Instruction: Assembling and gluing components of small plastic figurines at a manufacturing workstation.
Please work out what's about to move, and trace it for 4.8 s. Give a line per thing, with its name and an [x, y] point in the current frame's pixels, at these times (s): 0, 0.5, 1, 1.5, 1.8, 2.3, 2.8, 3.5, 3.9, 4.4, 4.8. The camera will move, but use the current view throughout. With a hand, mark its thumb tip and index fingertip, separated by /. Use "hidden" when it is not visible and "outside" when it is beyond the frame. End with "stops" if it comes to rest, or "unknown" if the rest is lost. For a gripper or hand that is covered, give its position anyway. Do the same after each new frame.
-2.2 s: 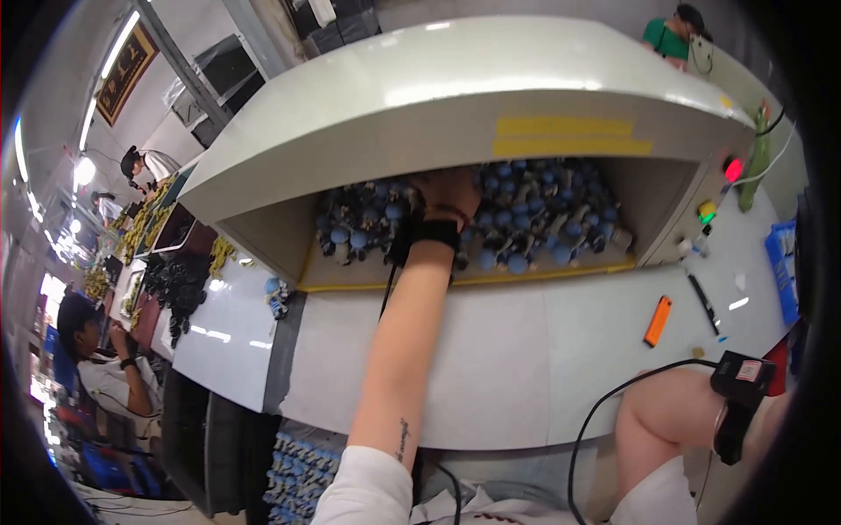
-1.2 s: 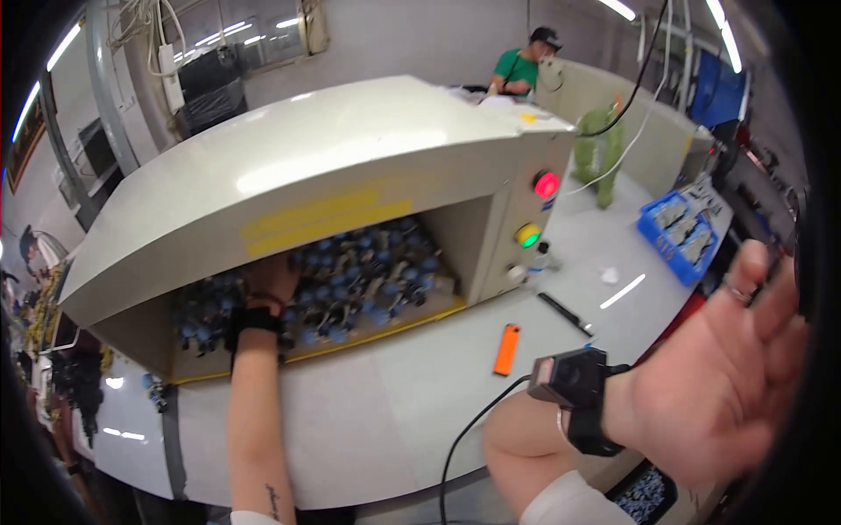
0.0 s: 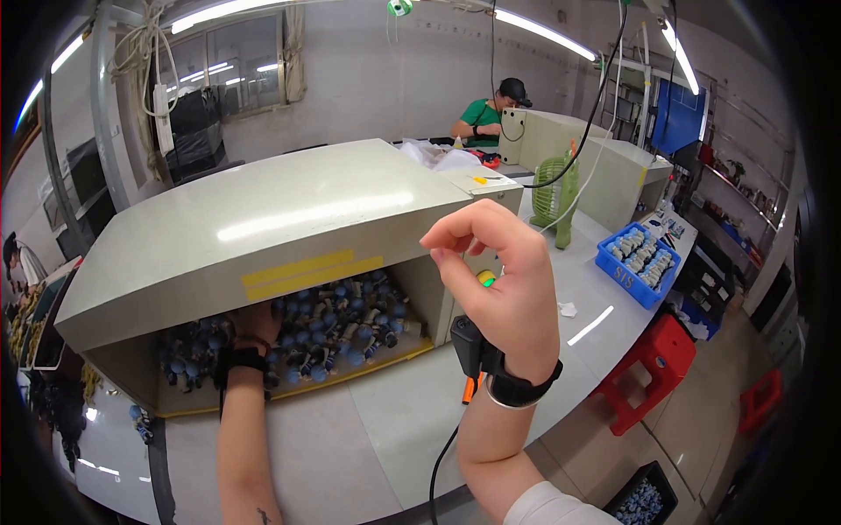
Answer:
blue-capped plastic figurine: hidden hidden hidden hidden hidden hidden [228, 378] [231, 387] [254, 344] hidden hidden
pile of blue figurines: [300, 331] [300, 335] [301, 334] [290, 338] [281, 344] [301, 338] [296, 336] [296, 333] [294, 332] [286, 333] [288, 331]
left hand: [280, 310]/[272, 289] [282, 308]/[272, 288] [281, 309]/[273, 287] [278, 308]/[270, 291] [273, 297]/[263, 279] [257, 343]/[242, 305] [245, 323]/[230, 294] [203, 299]/[203, 293] [232, 329]/[231, 319] [258, 359]/[255, 338] [259, 371]/[252, 337]
right hand: [456, 254]/[446, 244] [432, 277]/[420, 268] [415, 279]/[399, 273] [396, 297]/[374, 294] [365, 337]/[343, 334] [421, 389]/[389, 376] [438, 400]/[401, 383] [220, 376]/[228, 379] [257, 350]/[250, 332] [277, 370]/[276, 356] [271, 372]/[268, 339]

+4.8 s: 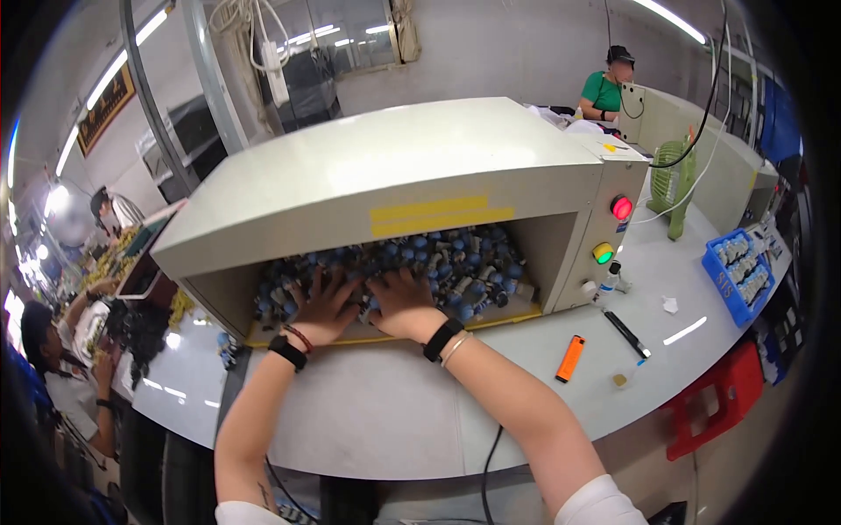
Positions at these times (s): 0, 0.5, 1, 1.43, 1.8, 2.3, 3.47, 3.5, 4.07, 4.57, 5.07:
pile of blue figurines: [401, 273] [400, 270] [412, 269] [416, 272] [419, 257] [417, 261] [411, 270] [410, 271] [399, 267] [401, 268] [395, 272]
left hand: [364, 308]/[362, 275] [354, 289]/[354, 266] [362, 278]/[352, 245] [413, 220]/[401, 188] [372, 231]/[355, 210] [366, 233]/[348, 218] [316, 273]/[314, 245] [314, 277]/[313, 249] [312, 292]/[314, 272] [341, 265]/[345, 250] [341, 251]/[338, 233]
right hand: [377, 311]/[379, 279] [377, 319]/[379, 282] [379, 318]/[388, 278] [370, 304]/[375, 281] [374, 305]/[382, 277] [369, 309]/[380, 272] [365, 326]/[361, 292] [364, 324]/[361, 290] [357, 321]/[362, 283] [355, 322]/[370, 276] [427, 319]/[436, 289]

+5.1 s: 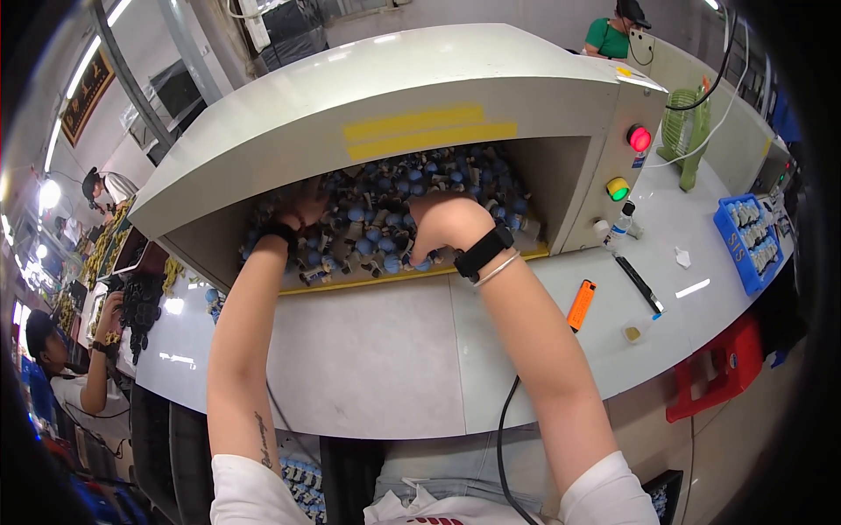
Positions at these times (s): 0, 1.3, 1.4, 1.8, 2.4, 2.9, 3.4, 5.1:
black tray of blue figurines: [292, 483] [292, 483] [292, 483] [292, 483] [292, 483] [292, 517] [294, 500] outside
pile of blue figurines: [388, 214] [397, 223] [395, 226] [406, 218] [397, 205] stops
right hand: [422, 263]/[432, 231] [415, 268]/[425, 244] [413, 269]/[424, 247] [427, 253]/[432, 243] unknown

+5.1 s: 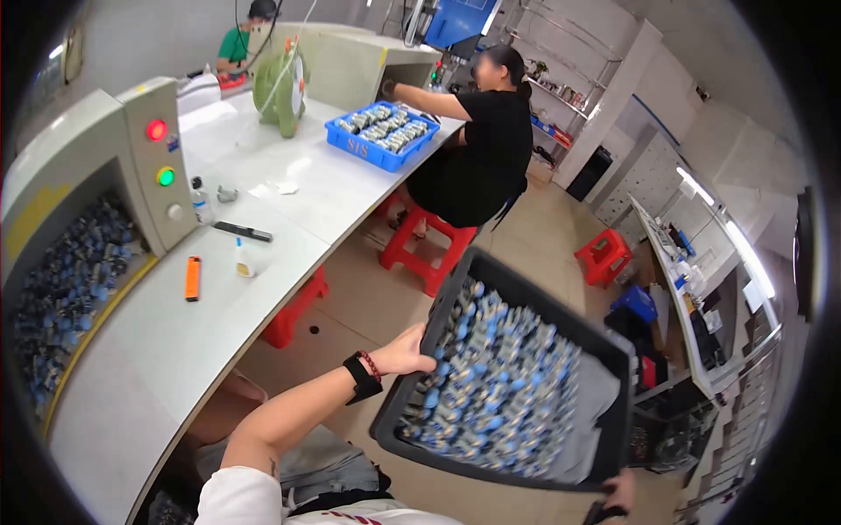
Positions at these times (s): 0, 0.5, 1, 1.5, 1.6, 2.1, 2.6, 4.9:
black tray of blue figurines: [506, 381] [420, 415] [389, 404] [380, 422] [383, 421] [378, 358] [372, 351] [356, 364]
left hand: [432, 365]/[441, 333] [343, 386]/[341, 377] [315, 375]/[309, 367] [311, 390]/[303, 388] [308, 389]/[298, 384] [305, 373]/[300, 364] [300, 366]/[302, 351] unknown
right hand: [605, 493]/[607, 486] [514, 506]/[510, 509] [468, 479]/[465, 478] [457, 500]/[452, 503] [456, 492]/[452, 496] [435, 421]/[441, 417] [433, 409]/[437, 408] [372, 387]/[367, 383]

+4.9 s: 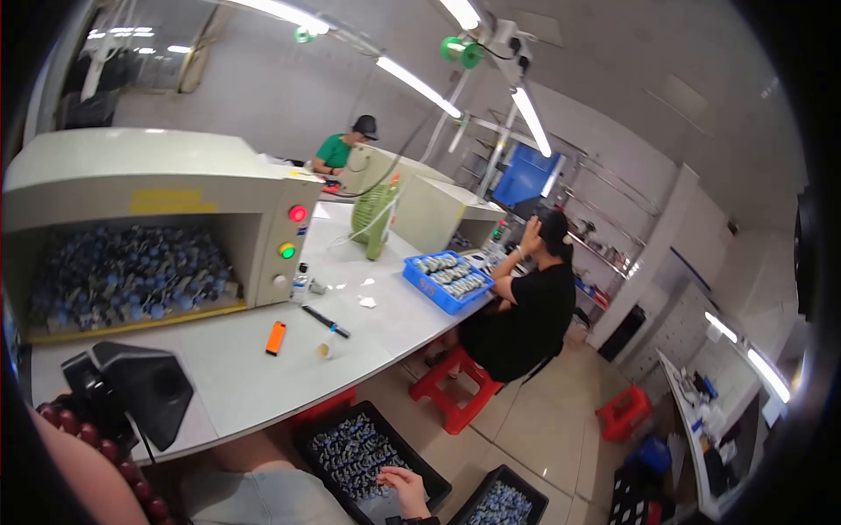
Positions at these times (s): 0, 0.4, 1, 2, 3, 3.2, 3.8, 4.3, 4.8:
small glue bottle with blue nozzle: [326, 346] [326, 346] [326, 346] [329, 344] [286, 380] [272, 390] [250, 393] [274, 373] [300, 373]
blue-capped plastic figurine: hidden hidden [203, 287] hidden [216, 412] [206, 408] [205, 400] stops
right hand: [388, 474]/[383, 470] [377, 450]/[372, 446] [323, 351]/[344, 332] [325, 351]/[333, 346] [309, 376]/[293, 384] [291, 396]/[273, 395] [247, 400]/[248, 406] [296, 374]/[272, 379] [331, 372]/[298, 370]

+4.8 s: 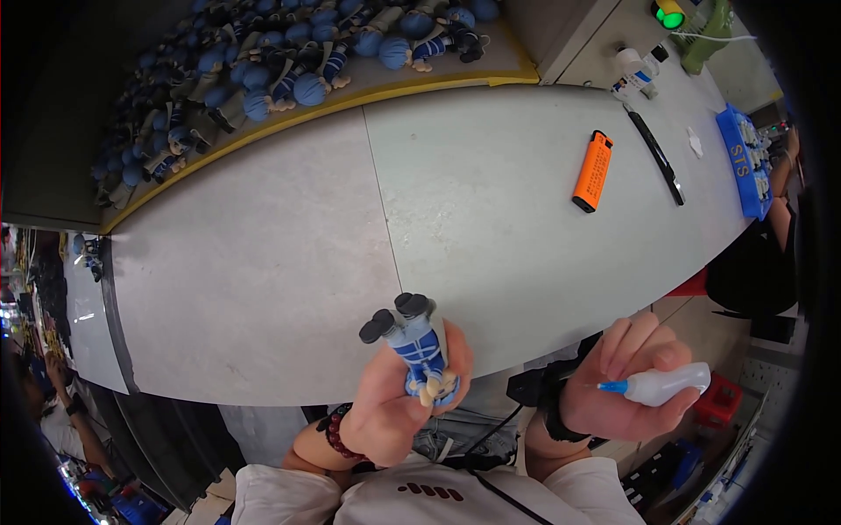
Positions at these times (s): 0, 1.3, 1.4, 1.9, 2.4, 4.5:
small glue bottle with blue nozzle: [661, 385] [630, 409] [620, 410] [593, 425] [585, 438] [646, 379]
blue-capped plastic figurine: [419, 350] [443, 360] [445, 351] [454, 357] [445, 362] [413, 322]
left hand: [458, 404]/[446, 354] [461, 413]/[475, 302] [464, 414]/[483, 303] [453, 427]/[490, 326] [446, 416]/[486, 353] [405, 379]/[461, 337]
right hand: [696, 400]/[657, 359] [671, 436]/[621, 392] [661, 440]/[606, 386] [629, 462]/[575, 395] [606, 483]/[559, 409] [694, 393]/[643, 360]

